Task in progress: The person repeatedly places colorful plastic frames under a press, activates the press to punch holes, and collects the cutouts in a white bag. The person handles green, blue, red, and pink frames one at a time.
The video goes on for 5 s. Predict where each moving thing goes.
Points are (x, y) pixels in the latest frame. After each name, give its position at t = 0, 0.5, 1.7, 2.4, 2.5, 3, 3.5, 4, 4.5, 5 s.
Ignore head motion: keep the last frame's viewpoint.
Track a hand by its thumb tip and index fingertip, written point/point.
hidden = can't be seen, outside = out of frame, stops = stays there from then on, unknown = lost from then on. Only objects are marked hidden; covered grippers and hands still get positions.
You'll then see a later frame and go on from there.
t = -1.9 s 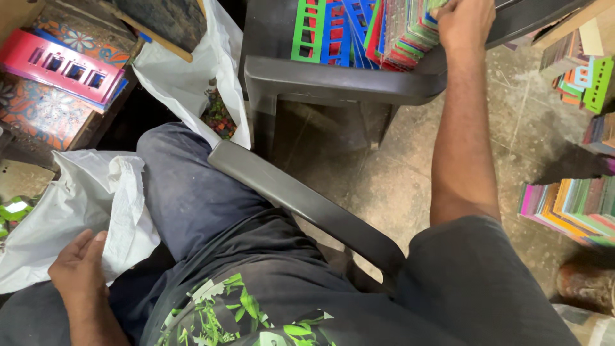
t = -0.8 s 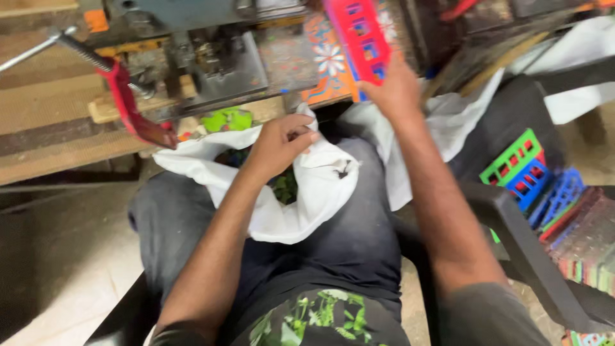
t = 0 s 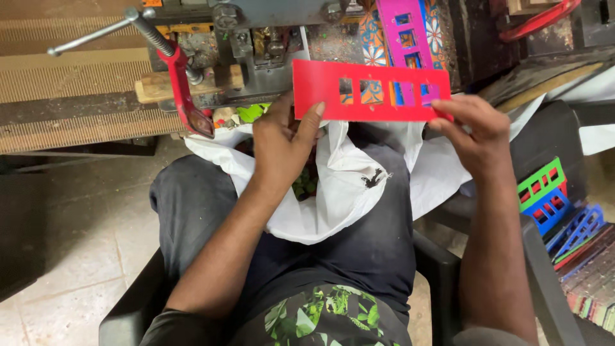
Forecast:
red plastic frame: (371, 92) (322, 51) (310, 47) (308, 47) (308, 46) (309, 47) (413, 101) (561, 206) outside outside
left hand: (319, 109)/(310, 99) (313, 119)/(302, 91) (309, 108)/(292, 78) (319, 103)/(300, 70) (321, 104)/(301, 70) (327, 112)/(315, 83) (329, 130)/(323, 110) (300, 134)/(299, 119) (273, 126)/(270, 116) (280, 133)/(281, 121)
right hand: (431, 123)/(440, 101) (388, 73)/(390, 52) (393, 66)/(395, 42) (404, 61)/(404, 34) (402, 63)/(403, 35) (397, 62)/(398, 39) (464, 138)/(480, 120) (546, 251)/(574, 251) outside (524, 199)/(548, 200)

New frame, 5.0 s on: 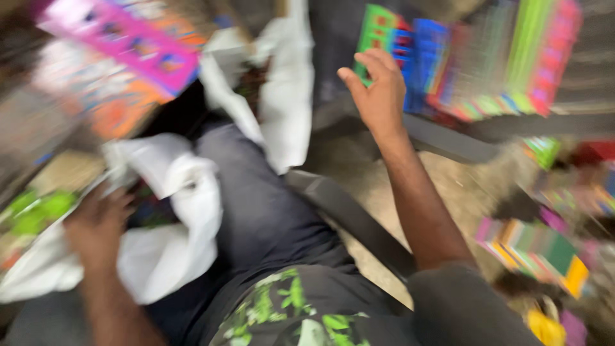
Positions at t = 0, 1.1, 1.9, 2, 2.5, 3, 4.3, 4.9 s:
pink plastic frame: (120, 40) (94, 78) (43, 81) (41, 79) (37, 75) (37, 76) outside outside
left hand: (116, 196)/(110, 184) (88, 202)/(43, 183) (67, 182)/outside (69, 184)/outside (81, 184)/outside (83, 185)/outside (52, 219)/outside (53, 220)/outside
right hand: (345, 72)/(363, 56) (205, 101)/(196, 82) (141, 64)/(120, 43) (132, 62)/(106, 34) (126, 48)/(105, 16) (138, 50)/(123, 15) (102, 80)/(89, 44) (101, 81)/(90, 44)

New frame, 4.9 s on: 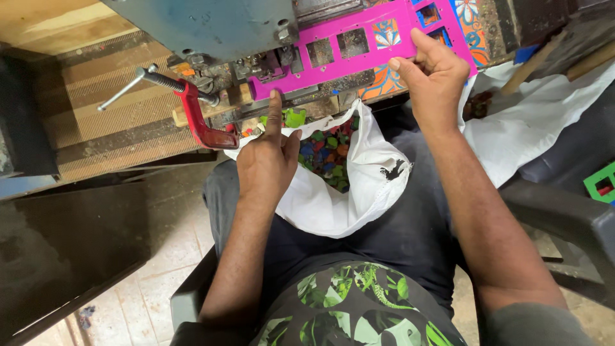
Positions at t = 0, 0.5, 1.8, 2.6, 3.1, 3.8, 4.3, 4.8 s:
pink plastic frame: (334, 51) (334, 51) (335, 51) (370, 58) (393, 84) (378, 94) (491, 203) (556, 251)
left hand: (296, 135)/(269, 91) (298, 136)/(269, 93) (296, 134)/(268, 92) (300, 136)/(284, 112) (311, 124)/(315, 117) (294, 122)/(296, 124) (342, 135)/(344, 145) (454, 160)/(453, 158)
right hand: (395, 61)/(412, 30) (395, 61)/(412, 30) (401, 50)/(411, 29) (452, 40)/(451, 21) (484, 36)/(482, 19) (467, 67)/(471, 44) (494, 237)/(572, 176) (511, 274)/(545, 239)

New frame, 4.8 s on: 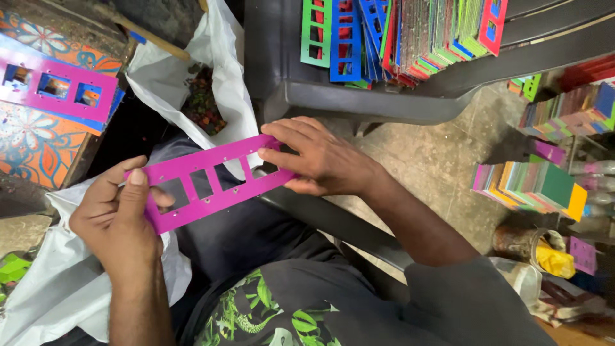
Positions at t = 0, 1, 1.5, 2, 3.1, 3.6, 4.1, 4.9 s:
pink plastic frame: (216, 180) (473, 13) stops
pink plastic frame: (43, 83) (43, 83) (38, 62) (62, 55) outside outside outside outside
left hand: (139, 172)/(144, 167) (109, 219)/(105, 206) (72, 267)/(68, 251) (85, 243)/(82, 228) (27, 239)/outside (33, 248)/outside (29, 255)/outside outside
right hand: (288, 187)/(260, 151) (360, 31)/(373, 12) (110, 105)/(96, 59) (119, 95)/(93, 48) (61, 106)/(29, 84) (30, 110)/outside (17, 118)/outside (1, 41)/outside

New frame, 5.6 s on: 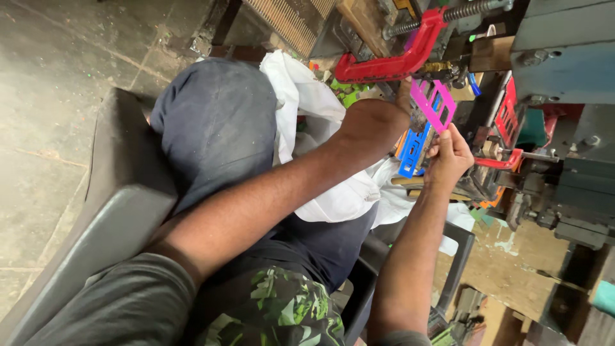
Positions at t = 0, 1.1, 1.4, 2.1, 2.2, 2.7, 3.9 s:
pink plastic frame: (430, 100) (413, 91) (414, 102) (415, 175) (410, 185) (430, 306) hidden
blue plastic frame: (416, 142) (416, 142) (416, 142) (416, 142) (416, 142) (416, 142) (402, 131)
left hand: (396, 113)/(403, 71) (373, 133)/(399, 101) (378, 135)/(371, 127) (369, 148)/(370, 148) (366, 155)/(368, 155) (338, 167)/(341, 161) (306, 123)/(307, 112)
right hand: (445, 130)/(448, 122) (441, 127)/(438, 119) (440, 140)/(438, 131) (417, 218)/(463, 212) (405, 228)/(461, 219) (410, 305)/(432, 317) (371, 166)/(401, 161)

